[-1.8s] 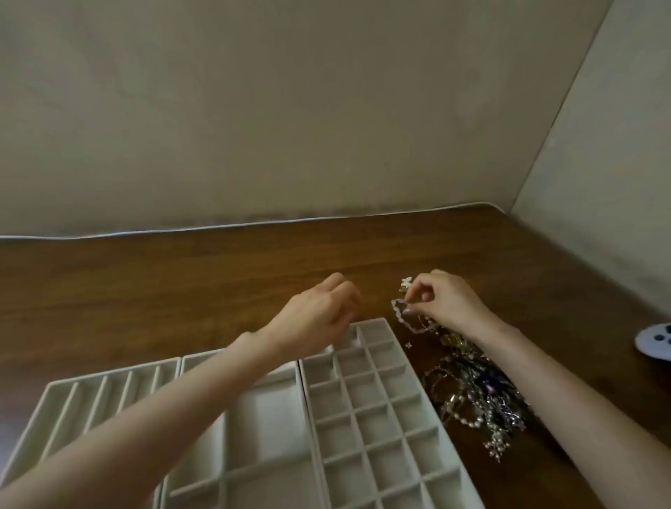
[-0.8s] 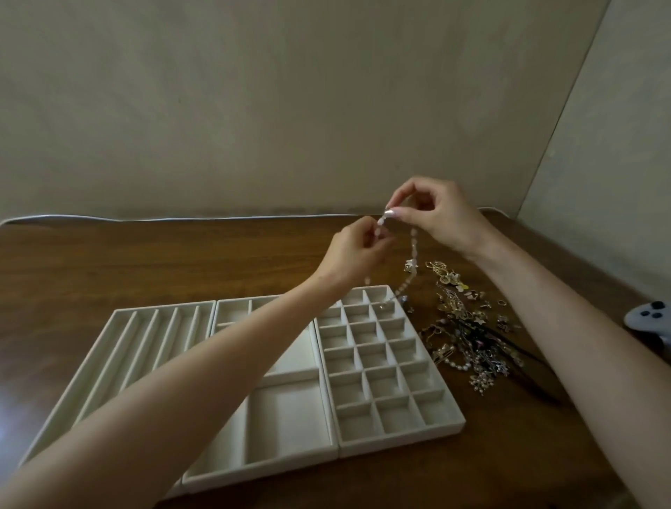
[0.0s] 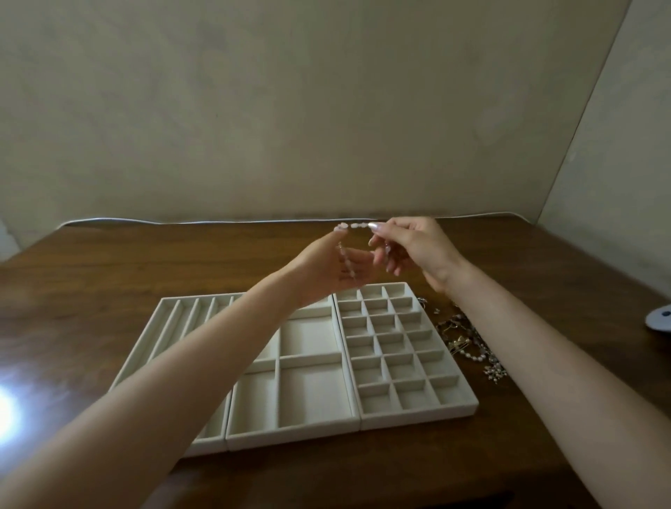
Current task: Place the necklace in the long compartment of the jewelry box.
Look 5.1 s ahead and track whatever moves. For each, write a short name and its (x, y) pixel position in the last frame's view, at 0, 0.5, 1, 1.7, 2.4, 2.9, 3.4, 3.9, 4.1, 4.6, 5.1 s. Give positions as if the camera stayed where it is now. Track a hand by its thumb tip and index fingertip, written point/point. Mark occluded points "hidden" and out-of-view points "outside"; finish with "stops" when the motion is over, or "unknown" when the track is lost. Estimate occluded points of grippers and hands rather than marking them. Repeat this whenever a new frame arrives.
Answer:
pale pink and pearl bead strand: (360, 236) (306, 317) (307, 338) stops
small silver-blue earring: hidden hidden (423, 301) (272, 290) (269, 297) stops
black ribbon choker: (522, 345) (522, 345) (522, 345) (522, 345) (522, 345) (532, 346) (528, 326) (429, 297) (407, 295) (334, 304) (227, 350)
left hand: (349, 229)/(378, 264) (322, 297)/(323, 289) (326, 286)/(331, 289) (239, 271)/(243, 267) (287, 280)/(293, 277) (370, 297)/(376, 298) (374, 297)/(380, 299) (427, 297)/(419, 280) (405, 303)/(401, 285) (323, 323)/(320, 315) (229, 368)/(222, 355)
right hand: (374, 227)/(370, 246) (383, 257)/(375, 258) (427, 302)/(416, 294) (267, 286)/(269, 285) (312, 282)/(322, 282) (470, 321)/(488, 317) (484, 289)/(492, 294) (439, 240)/(429, 245) (426, 241)/(418, 243) (357, 255)/(355, 250) (245, 283)/(237, 280)

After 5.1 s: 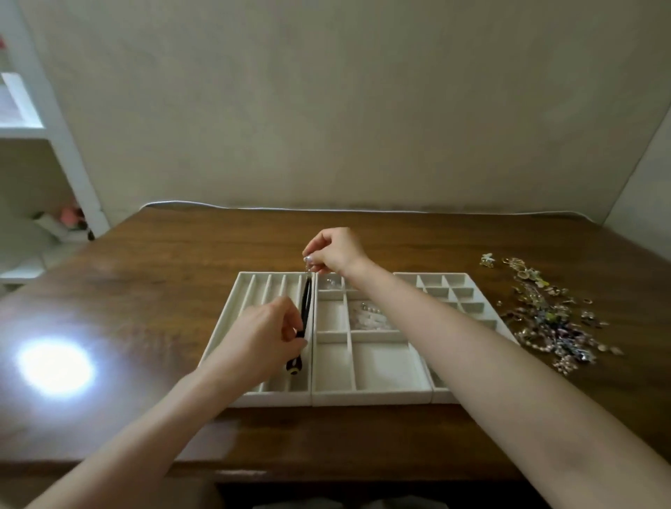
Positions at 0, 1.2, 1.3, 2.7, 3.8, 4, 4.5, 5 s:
black ribbon choker: (303, 320) (300, 337) (300, 338) (337, 325) stops
pearl and multicolored bead bracelet: (535, 340) (535, 340) (535, 340) (535, 340) (537, 278) (523, 278) (498, 254) (459, 242)
left hand: (307, 336)/(302, 323) (309, 347)/(308, 340) (310, 348)/(309, 339) (469, 302)/(467, 301) (507, 297)/(502, 280) (520, 292)/(501, 260) (528, 287)/(530, 313) (455, 229)/(455, 241)
right hand: (314, 263)/(309, 259) (293, 268)/(298, 270) (303, 264)/(309, 266) (519, 311)/(515, 306) (542, 254)/(546, 255) (531, 248)/(536, 248) (517, 219)/(515, 213) (486, 263)/(476, 252)

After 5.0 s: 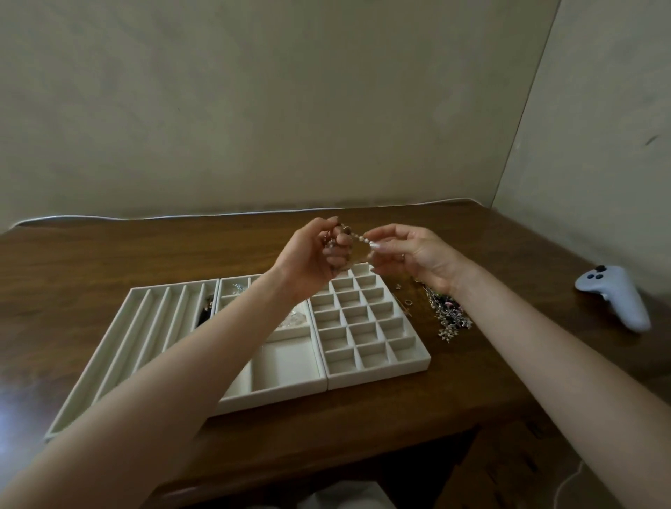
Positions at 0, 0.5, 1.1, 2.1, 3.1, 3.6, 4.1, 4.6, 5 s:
pearl and multicolored bead bracelet: (347, 234) (271, 355) (292, 364) stops
curved pearl earring: hidden hidden hidden (346, 274) hidden hidden (232, 320) stops
gold and pearl necklace: (448, 331) (448, 331) (448, 331) (448, 331) (448, 331) (448, 331) (434, 312) (428, 252) (422, 252)
left hand: (341, 222)/(340, 233) (303, 350)/(294, 361) (313, 325)/(317, 334) (348, 270)/(342, 258) (242, 313)/(232, 307) (267, 272)/(260, 275) (343, 268)/(344, 269) (391, 265)/(388, 249) (421, 254)/(418, 241)
right hand: (374, 250)/(366, 241) (376, 264)/(368, 263) (405, 262)/(397, 260) (357, 270)/(351, 263) (407, 258)/(402, 258) (443, 328)/(427, 319) (424, 305)/(428, 303) (431, 223)/(430, 217) (423, 221)/(422, 211)

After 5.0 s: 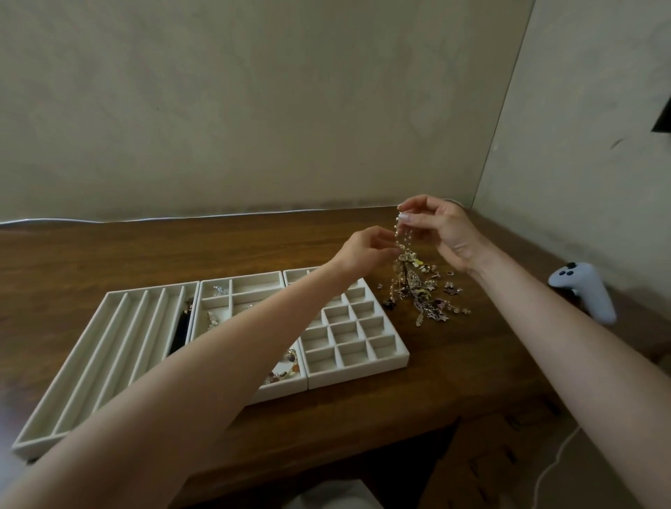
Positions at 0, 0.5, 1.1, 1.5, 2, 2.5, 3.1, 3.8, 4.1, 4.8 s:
gold and pearl necklace: (401, 252) (380, 244) (366, 235) (376, 244) (363, 253) (302, 242) (198, 260) (143, 322) (148, 335) (160, 344)
left hand: (400, 254)/(396, 240) (390, 250)/(377, 228) (365, 247)/(350, 198) (374, 250)/(365, 220) (372, 212)/(373, 211) (262, 213)/(267, 222) (155, 272)/(143, 278) (156, 352)/(143, 357) (162, 358)/(149, 363) (225, 283)/(226, 287)
right hand: (401, 221)/(399, 211) (400, 245)/(385, 223) (399, 244)/(392, 228) (392, 238)/(388, 223) (364, 244)/(357, 228) (345, 235)/(342, 231) (263, 243)/(258, 240) (182, 272)/(173, 271) (182, 285)/(169, 286) (273, 265)/(266, 268)

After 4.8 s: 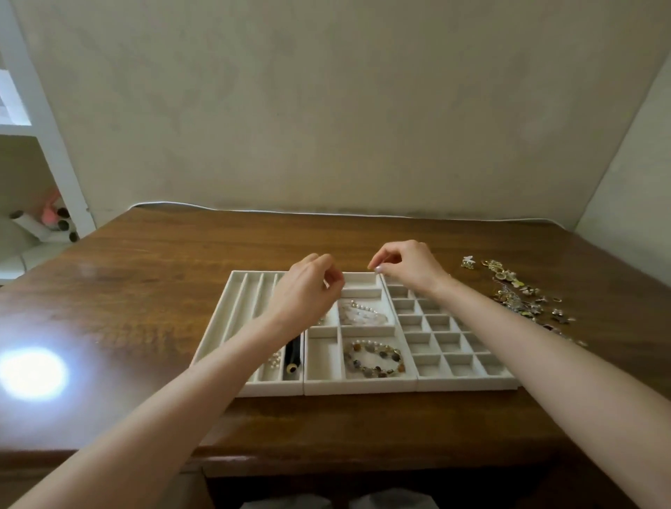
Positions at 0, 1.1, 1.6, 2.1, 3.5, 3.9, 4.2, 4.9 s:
thin silver chain necklace: hidden (517, 310) (524, 322) (522, 310) (500, 284) (505, 277) (520, 256) (507, 253)
left hand: (339, 276)/(339, 281) (449, 273)/(447, 273) (471, 284)/(468, 276) (487, 284)/(486, 279) (494, 264)/(500, 268) (494, 268)/(490, 272) (489, 278)/(485, 280) (497, 237)/(503, 245)
right hand: (376, 266)/(370, 268) (509, 250)/(510, 252) (507, 311)/(503, 304) (513, 283)/(512, 283) (494, 282)/(509, 271) (513, 260)/(515, 265) (530, 233)/(532, 237) (508, 270)/(508, 257)

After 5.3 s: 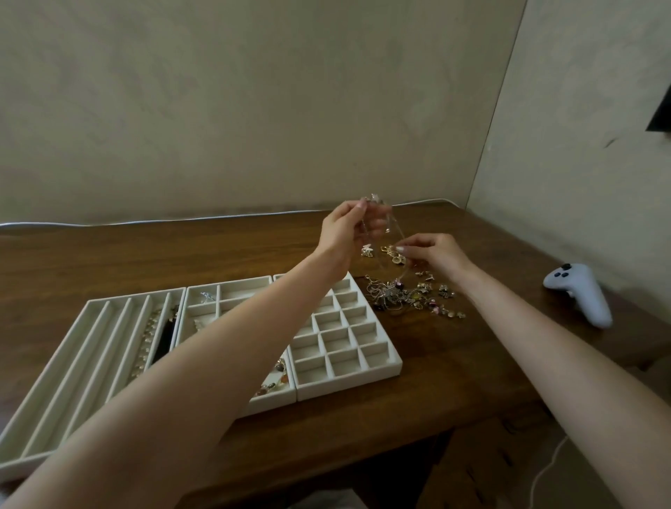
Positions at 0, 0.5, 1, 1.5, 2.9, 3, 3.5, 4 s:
thin silver chain necklace: (384, 229) (375, 221) (356, 226) (284, 231) (75, 292) (78, 284) (77, 296) (93, 342)
left hand: (365, 204)/(375, 208) (339, 203)/(346, 202) (322, 222)/(327, 219) (243, 251)/(246, 232) (61, 353)/(49, 346) (59, 337)/(46, 326) (68, 355)/(55, 346) (86, 394)/(80, 380)
right hand: (399, 252)/(394, 249) (422, 228)/(412, 230) (407, 193)/(400, 207) (330, 199)/(329, 210) (101, 230)/(93, 227) (101, 224)/(95, 221) (98, 238)/(94, 237) (117, 296)/(110, 295)

